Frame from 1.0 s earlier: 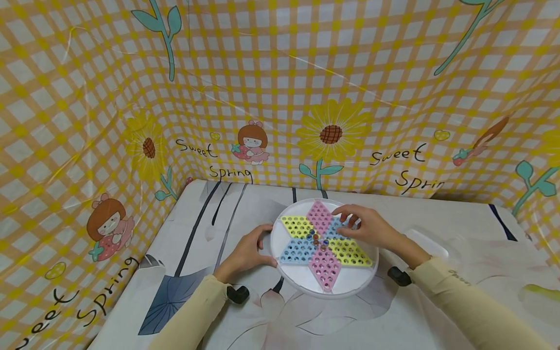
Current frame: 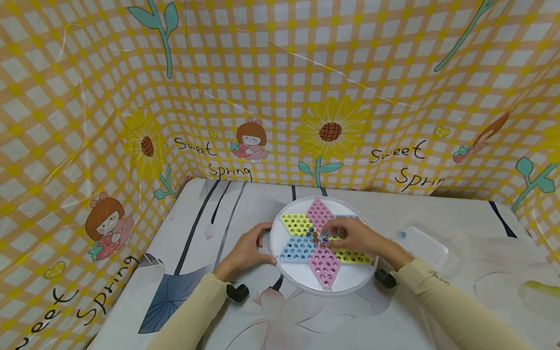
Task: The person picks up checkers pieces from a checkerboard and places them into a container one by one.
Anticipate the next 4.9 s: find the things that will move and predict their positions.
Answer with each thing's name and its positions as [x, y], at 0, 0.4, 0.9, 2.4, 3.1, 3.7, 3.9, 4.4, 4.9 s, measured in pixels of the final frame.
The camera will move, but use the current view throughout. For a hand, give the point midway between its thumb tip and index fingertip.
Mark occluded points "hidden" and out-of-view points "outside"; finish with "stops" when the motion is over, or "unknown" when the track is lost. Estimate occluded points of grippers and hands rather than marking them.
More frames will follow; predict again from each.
blue glass marble: [325, 238] [325, 239] [325, 239] [330, 221] [336, 216] [368, 215] [381, 216] [411, 220] [418, 225]
right hand: [339, 238] [338, 240] [339, 240] [345, 223] [350, 217] [380, 217] [393, 218] [422, 222] [430, 226]

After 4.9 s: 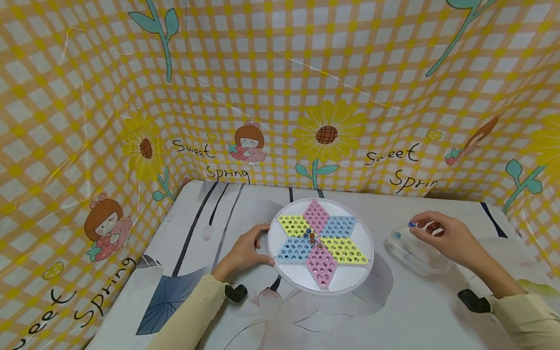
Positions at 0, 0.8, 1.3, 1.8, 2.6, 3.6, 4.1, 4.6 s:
blue glass marble: [411, 225] [406, 231] [404, 232] [408, 248] stops
right hand: [423, 227] [417, 232] [415, 233] [414, 230] [412, 225] [392, 213] [377, 211] [366, 211]

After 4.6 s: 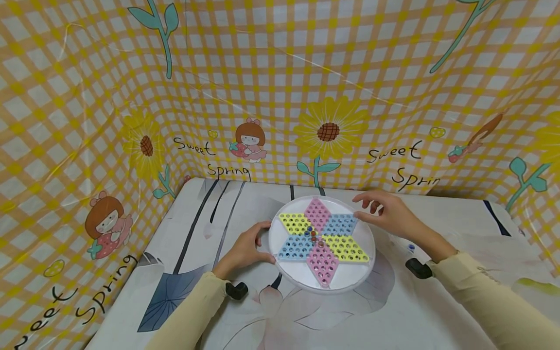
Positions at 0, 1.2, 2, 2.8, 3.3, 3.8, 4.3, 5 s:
clear glass marble: [319, 241] [319, 241] [320, 240] [320, 240] [320, 238] [319, 225] [324, 222] [370, 219]
right hand: [368, 209] [334, 234] [334, 243] [335, 244] [335, 239] [334, 226] [338, 224] [382, 221]

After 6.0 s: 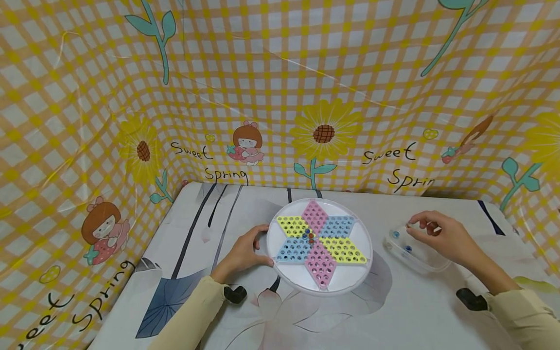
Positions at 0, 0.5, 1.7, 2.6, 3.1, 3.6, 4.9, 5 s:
clear glass marble: [409, 226] [408, 228] [402, 244] [402, 244] hidden hidden hidden hidden
right hand: [421, 228] [420, 229] [417, 228] [412, 221] [388, 212] [364, 210] [326, 234] [326, 235]

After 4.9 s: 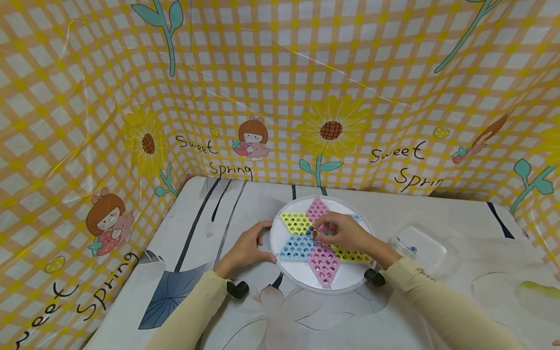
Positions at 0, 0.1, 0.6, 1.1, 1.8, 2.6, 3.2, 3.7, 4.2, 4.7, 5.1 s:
red glass marble: [315, 237] [315, 237] [315, 237] [315, 237] [315, 233] [316, 221] [332, 212] [366, 212] [405, 216] [419, 222] [418, 224]
right hand: [331, 232] [330, 234] [329, 240] [329, 240] [331, 236] [331, 222] [347, 215] [378, 215] [416, 218] [431, 225] [430, 227]

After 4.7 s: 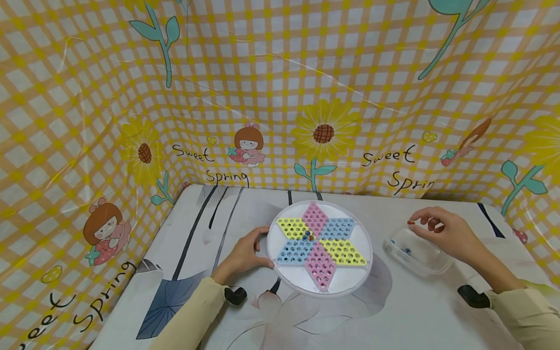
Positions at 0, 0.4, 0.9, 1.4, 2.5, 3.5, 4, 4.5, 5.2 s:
red glass marble: [410, 223] [410, 224] [408, 228] [408, 229] [405, 245] stops
right hand: [423, 225] [422, 227] [420, 229] [420, 231] [418, 228] [398, 220] [371, 216] [348, 219] [327, 229]

